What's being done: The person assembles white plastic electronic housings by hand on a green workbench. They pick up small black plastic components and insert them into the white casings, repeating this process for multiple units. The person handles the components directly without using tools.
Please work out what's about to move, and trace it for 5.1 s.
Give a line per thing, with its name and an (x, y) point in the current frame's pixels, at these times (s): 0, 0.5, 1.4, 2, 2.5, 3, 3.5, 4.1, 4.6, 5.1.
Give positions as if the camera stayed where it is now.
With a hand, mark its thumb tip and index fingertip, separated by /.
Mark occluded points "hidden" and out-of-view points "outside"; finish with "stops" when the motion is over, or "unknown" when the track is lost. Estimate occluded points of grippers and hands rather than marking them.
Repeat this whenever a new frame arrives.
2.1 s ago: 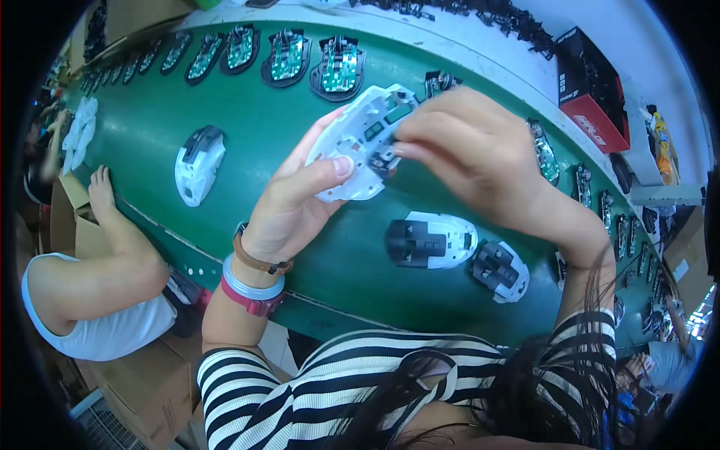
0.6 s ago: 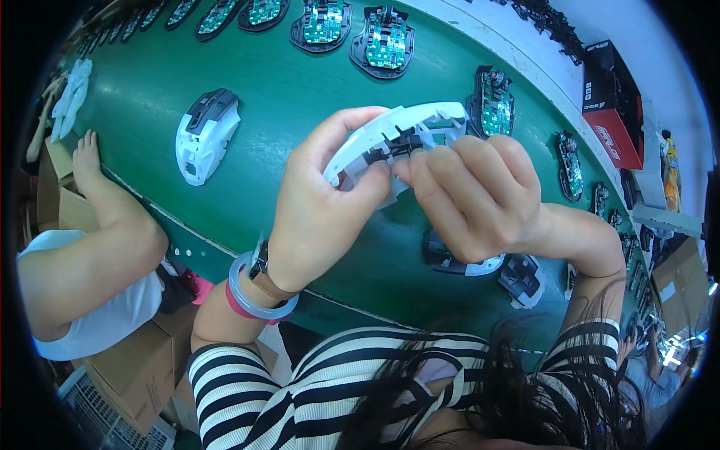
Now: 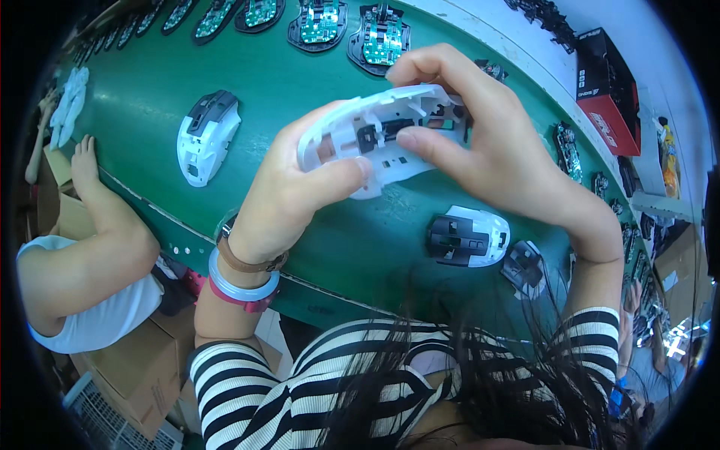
white mouse shell with black buttons: (380, 137) (348, 131) (404, 126) (370, 131) (326, 136) (351, 140) (351, 151) (376, 157) (464, 223) (464, 223)
black side button piece: hidden hidden hidden hidden (364, 114) (357, 140) (357, 151) hidden hidden hidden
left hand: (367, 157)/(379, 109) (358, 145)/(364, 119) (370, 168)/(342, 94) (393, 176)/(331, 33) (378, 174)/(320, 55) (349, 159)/(360, 113) (369, 184)/(363, 124) (365, 204)/(366, 68) (388, 92)/(420, 19) (342, 42)/(329, 8)
right hand: (410, 139)/(405, 72) (413, 154)/(360, 135) (572, 78)/(576, 50) (632, 87)/(632, 77) (408, 119)/(375, 94) (401, 162)/(382, 141) (376, 155)/(371, 115) (402, 204)/(404, 92) outside outside

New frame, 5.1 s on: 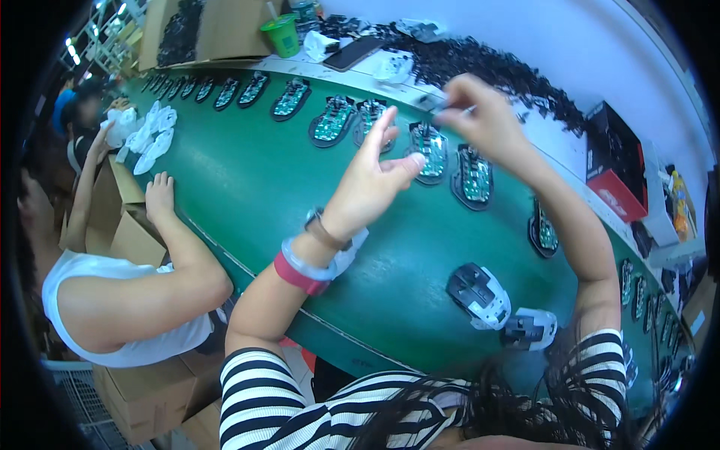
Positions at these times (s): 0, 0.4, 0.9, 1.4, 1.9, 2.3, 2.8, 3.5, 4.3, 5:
white mouse shell with black buttons: (394, 67) (394, 67) (394, 67) (415, 72) (406, 196) (406, 219) (413, 213) (395, 208) (373, 209) (365, 207)
small black plastic insert: hidden hidden hidden hidden hidden hidden (508, 110) (407, 224) (387, 206) (367, 205)
dark plastic cover piece: (430, 102) (467, 170) (499, 251) (497, 264) hidden hidden hidden hidden hidden hidden
left hand: (417, 168)/(404, 133) (401, 250)/(398, 193) (467, 272)/(488, 264) (485, 272)/(504, 266) (287, 152)/(278, 113) (405, 233)/(397, 186) (385, 203)/(402, 187) (351, 184)/(407, 196) (380, 226)/(379, 180) (364, 222)/(365, 181)
right hand: (444, 118)/(449, 104) (400, 214)/(390, 190) (414, 86)/(394, 63) (426, 89)/(424, 77) (426, 238)/(419, 219) (521, 101)/(529, 100) (511, 111)/(507, 107) (424, 227)/(428, 209) (407, 215)/(413, 197) (401, 211)/(396, 175)

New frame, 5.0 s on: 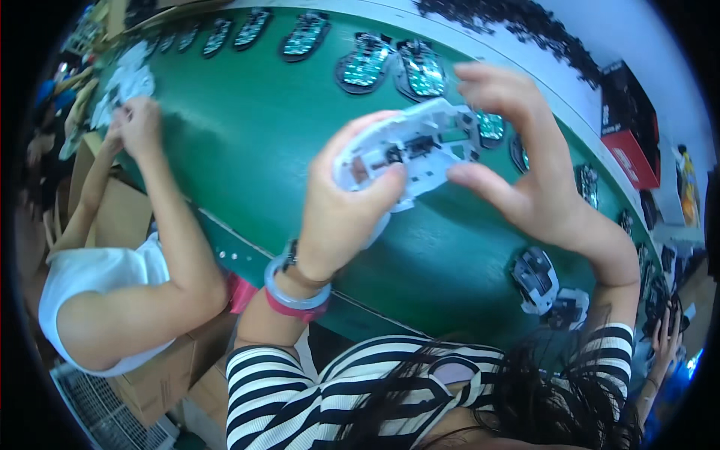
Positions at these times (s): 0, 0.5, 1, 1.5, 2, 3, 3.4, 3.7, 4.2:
white mouse shell with black buttons: (407, 152) (396, 163) (354, 167) (388, 180) (399, 151) (396, 130) (387, 135) (386, 141) (383, 130)
black side button piece: hidden hidden hidden hidden hidden (449, 75) (401, 134) (403, 136) (379, 129)
left hand: (407, 171)/(405, 118) (401, 174)/(402, 132) (393, 183)/(392, 141) (442, 253)/(405, 110) (441, 208)/(413, 106) (409, 154)/(394, 85) (401, 163)/(386, 94) (393, 164)/(384, 99) (395, 143)/(363, 45)
right hand: (459, 160)/(460, 112) (430, 172)/(433, 125) (428, 199)/(406, 167) (463, 227)/(451, 179) (617, 118)/(616, 110) (461, 87)/(456, 64) (429, 140)/(431, 120) (429, 140)/(423, 111) (411, 138)/(409, 90)

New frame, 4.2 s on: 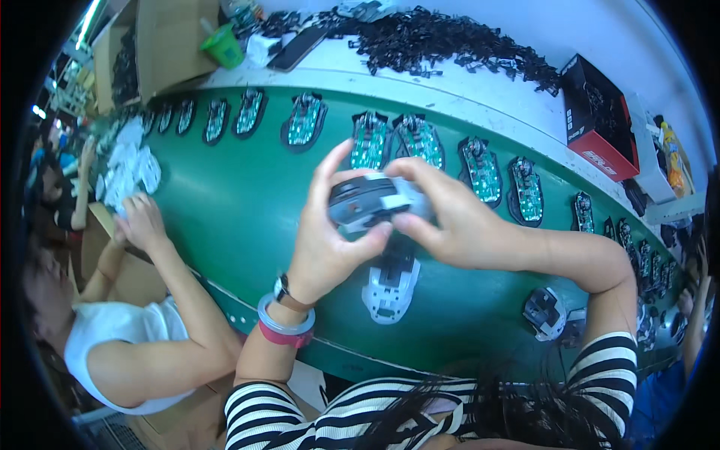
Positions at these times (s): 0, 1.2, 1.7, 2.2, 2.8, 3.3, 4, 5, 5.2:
white mouse shell with black buttons: (379, 202) (495, 226) (495, 226) (487, 218) (506, 229) stops
white mouse shell with black buttons: (390, 283) (390, 283) (390, 283) (372, 275) (239, 222) (328, 241) (308, 246) stops
bunch of white mouse shells: (367, 10) hidden (232, 215) (200, 193) stops
left hand: (393, 230)/(349, 136) outside (177, 186)/(148, 172) (389, 287)/(394, 254) (253, 228)/(227, 201) (294, 233)/(338, 189) (331, 251)/(324, 199) (334, 265)/(326, 214) (328, 259)/(322, 214)
right hand: (406, 221)/(398, 174) (331, 4)/outside (216, 192)/(212, 138) (481, 282)/(480, 250) (418, 65)/(407, 54) (423, 225)/(379, 222) (375, 276)/(346, 271) (360, 283)/(351, 294) (352, 275)/(338, 280)

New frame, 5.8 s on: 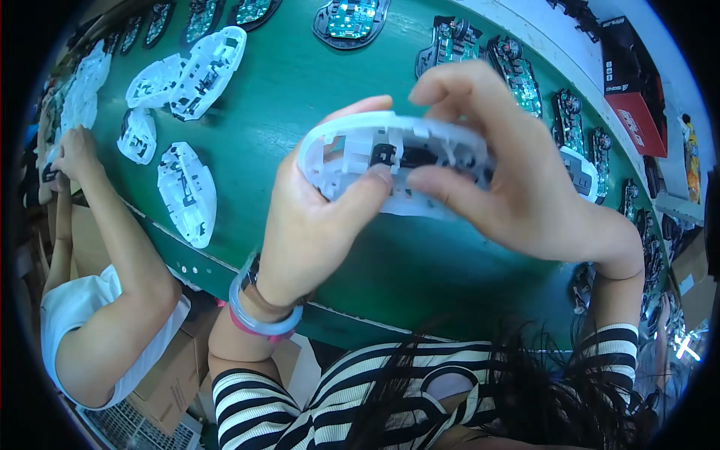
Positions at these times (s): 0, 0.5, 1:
white mouse shell with black buttons: (394, 164) (345, 157) (443, 89)
small black plastic insert: (403, 156) (384, 159) (416, 99)
left hand: (389, 168)/(384, 115) (359, 172)/(357, 131) (398, 169)/(365, 72)
right hand: (423, 180)/(413, 110) (407, 198)/(381, 163) (631, 55)/(632, 39)

